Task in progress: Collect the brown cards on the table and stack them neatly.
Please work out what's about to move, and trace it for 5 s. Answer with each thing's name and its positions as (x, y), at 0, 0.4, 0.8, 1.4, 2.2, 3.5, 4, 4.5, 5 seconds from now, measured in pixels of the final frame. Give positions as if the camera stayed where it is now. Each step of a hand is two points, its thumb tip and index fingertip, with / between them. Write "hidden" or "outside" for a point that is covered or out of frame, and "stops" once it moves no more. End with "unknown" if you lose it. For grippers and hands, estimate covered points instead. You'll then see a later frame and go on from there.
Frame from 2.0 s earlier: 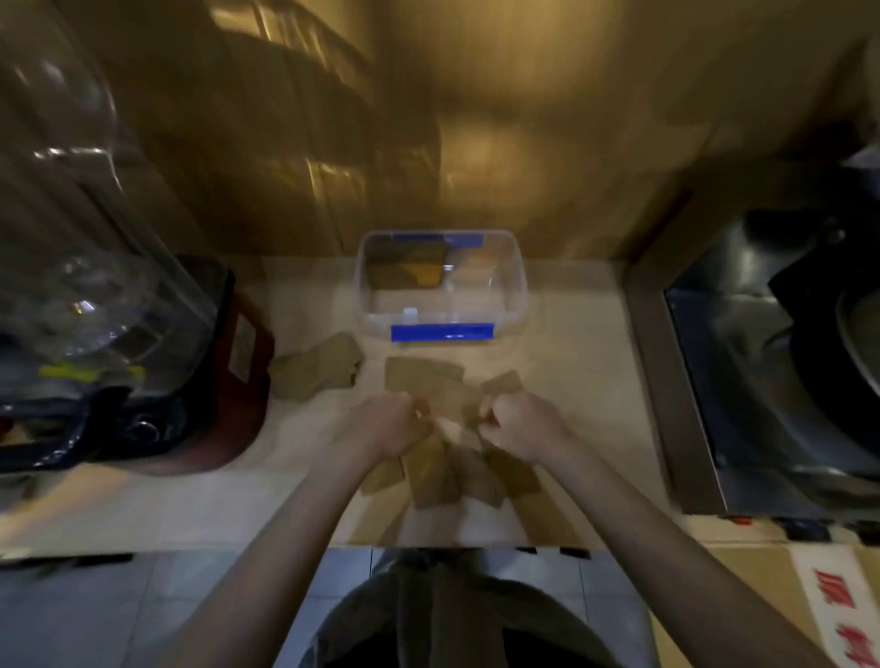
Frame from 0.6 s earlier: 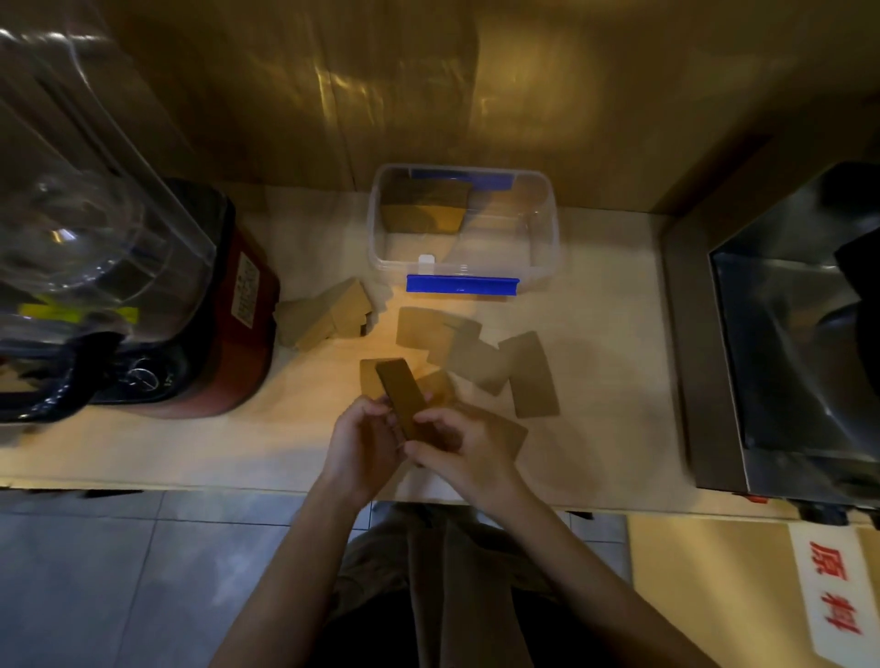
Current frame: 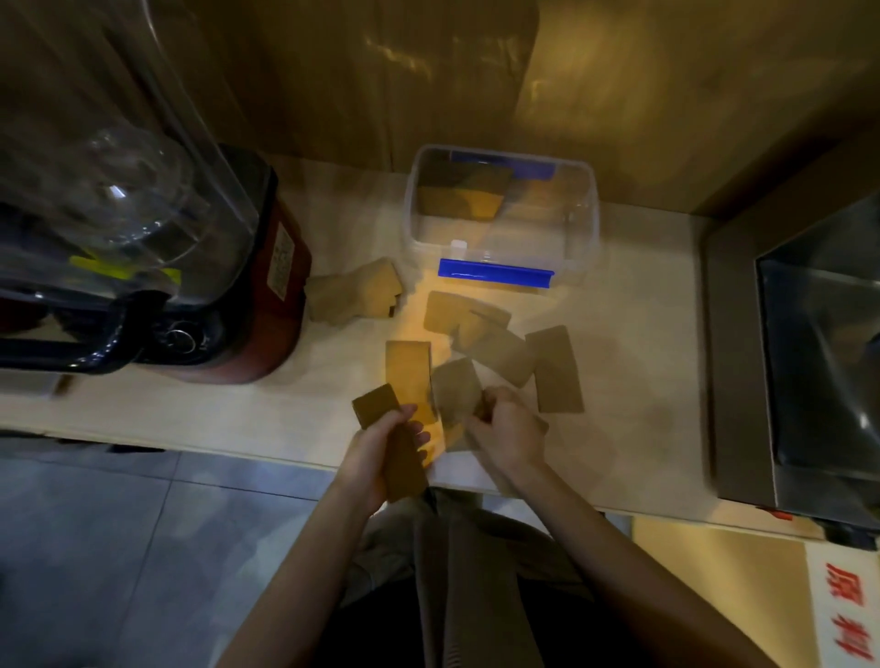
brown card: (392, 441) (389, 450) (398, 444) (424, 424) (390, 445) (362, 433) (419, 387) (423, 405) (445, 397)
brown card: (455, 397) (456, 395) (474, 392) (480, 405) hidden hidden hidden hidden hidden
brown card: (408, 377) (408, 377) (408, 377) (408, 377) (408, 377) (433, 350) (450, 402) hidden hidden
brown card: (496, 348) (496, 348) (496, 348) (496, 348) (496, 348) (496, 348) (496, 348) (487, 343) (525, 333)
brown card: (554, 368) (554, 368) (554, 368) (554, 368) (554, 368) (554, 368) (554, 368) (554, 368) (572, 333)
left hand: (416, 412)/(423, 414) (406, 419)/(416, 417) (410, 409)/(427, 411) (415, 351)/(456, 377) (409, 408)/(424, 408) (354, 385)/(386, 388) (421, 356)/(447, 352) (405, 356)/(435, 366) (435, 355)/(460, 366)
right hand: (462, 411)/(475, 406) (451, 421)/(483, 393) (477, 400)/(471, 391) (496, 375)/(472, 365) (441, 395)/(429, 385) (467, 337)/(470, 322) (460, 419)/(478, 400) (494, 369)/(508, 326) (524, 360)/(548, 340)

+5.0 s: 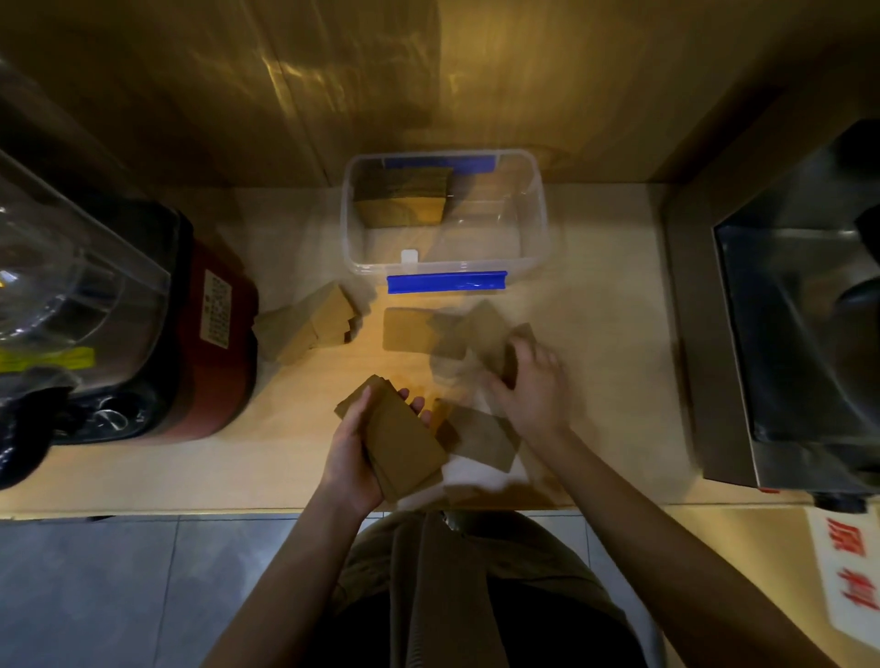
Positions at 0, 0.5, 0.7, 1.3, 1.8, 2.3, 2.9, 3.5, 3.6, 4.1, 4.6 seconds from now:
brown card: (393, 438) (406, 435) (407, 438) (404, 445) (399, 466) (381, 466) (359, 432) (368, 423) (374, 421) (402, 410) (418, 388)
brown card: (487, 339) (518, 360) (517, 360) (420, 415) hidden hidden hidden hidden hidden hidden hidden
brown card: (521, 344) (529, 369) (528, 372) (423, 442) hidden hidden hidden hidden hidden hidden hidden
brown card: (477, 435) (477, 435) (477, 435) (472, 433) (469, 432) (462, 425) (423, 333) (425, 340) (427, 335) (406, 390) hidden
brown card: (422, 332) (422, 332) (422, 332) (422, 332) (422, 332) (422, 332) (413, 317) (426, 340) (428, 336) (408, 389) hidden
left hand: (381, 392)/(415, 393) (394, 384)/(425, 391) (394, 387)/(430, 392) (357, 390)/(443, 387) (388, 410)/(412, 415) (361, 410)/(397, 417) (332, 379)/(372, 387) (334, 371)/(381, 378) (336, 368)/(390, 375) (405, 372)/(431, 365) (423, 386)/(424, 358)
right hand: (487, 370)/(510, 344) (510, 393)/(533, 375) (506, 394)/(536, 371) (418, 464)/(435, 418) (456, 454)/(452, 435) (483, 456)/(482, 416) (437, 355)/(443, 320) (439, 370)/(448, 326) (437, 367)/(451, 323) (407, 438)/(424, 393) (453, 427)/(440, 411)

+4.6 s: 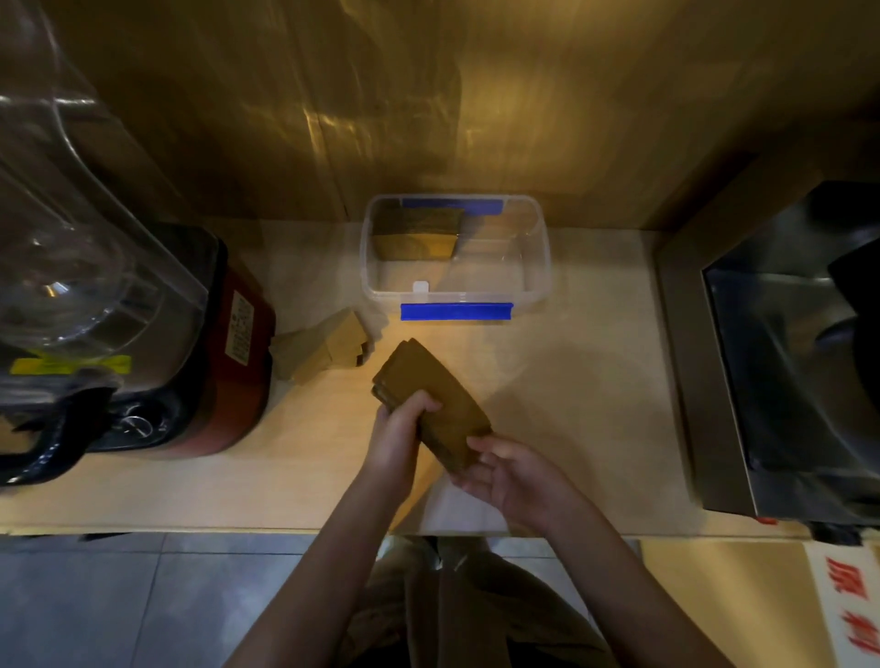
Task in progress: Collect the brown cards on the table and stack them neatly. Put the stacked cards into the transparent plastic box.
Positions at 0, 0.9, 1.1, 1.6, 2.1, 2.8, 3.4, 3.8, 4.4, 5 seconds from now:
brown card: (432, 405) (458, 408) (455, 410) (392, 382) (316, 341) (321, 347) (408, 401) (451, 414) (445, 411) (443, 403)
small pile of brown cards: (322, 346) (322, 346) (322, 346) (322, 346) (322, 346) (325, 355) (404, 389) (451, 408) hidden hidden
left hand: (439, 402)/(438, 377) (425, 421)/(411, 383) (421, 421)/(405, 389) (359, 392)/(362, 398) (289, 358)/(284, 366) (300, 363)/(275, 369) (389, 424)/(365, 389) (424, 436)/(396, 373) (421, 437)/(396, 383) (412, 428)/(406, 389)
right hand: (465, 443)/(451, 430) (494, 420)/(507, 383) (490, 419)/(501, 384) (426, 376)/(426, 369) (349, 327)/(350, 333) (338, 330)/(338, 324) (431, 416)/(433, 376) (465, 445)/(485, 384) (471, 430)/(489, 377) (479, 422)/(474, 387)

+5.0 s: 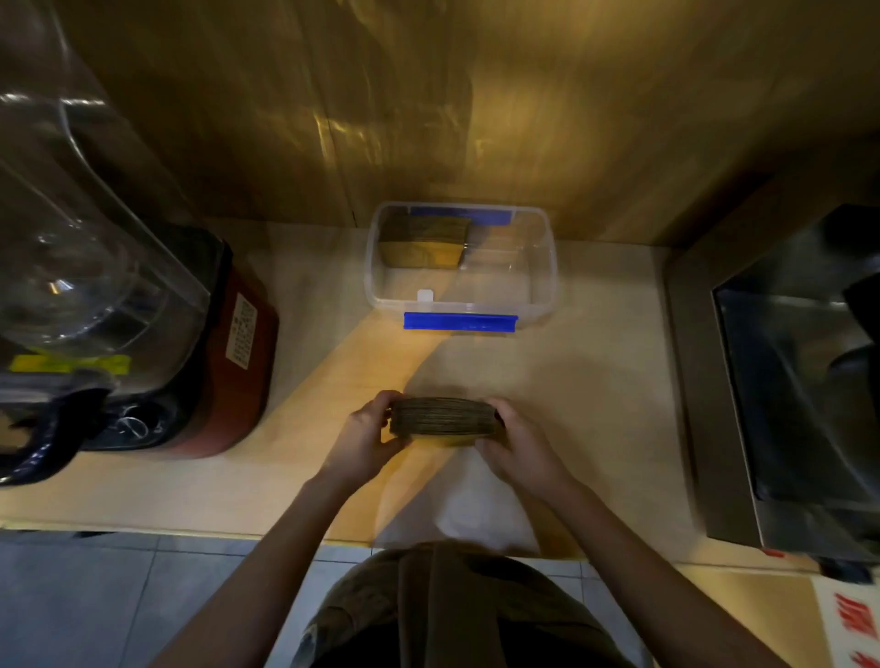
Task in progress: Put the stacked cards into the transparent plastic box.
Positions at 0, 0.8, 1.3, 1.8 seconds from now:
brown card: (443, 417) (430, 255) (425, 258) (428, 262)
left hand: (410, 441)/(406, 401) (393, 276)/(390, 236) (391, 267)/(381, 219) (396, 282)/(377, 222)
right hand: (478, 438)/(475, 402) (460, 278)/(461, 244) (451, 276)/(452, 251) (476, 243)/(460, 253)

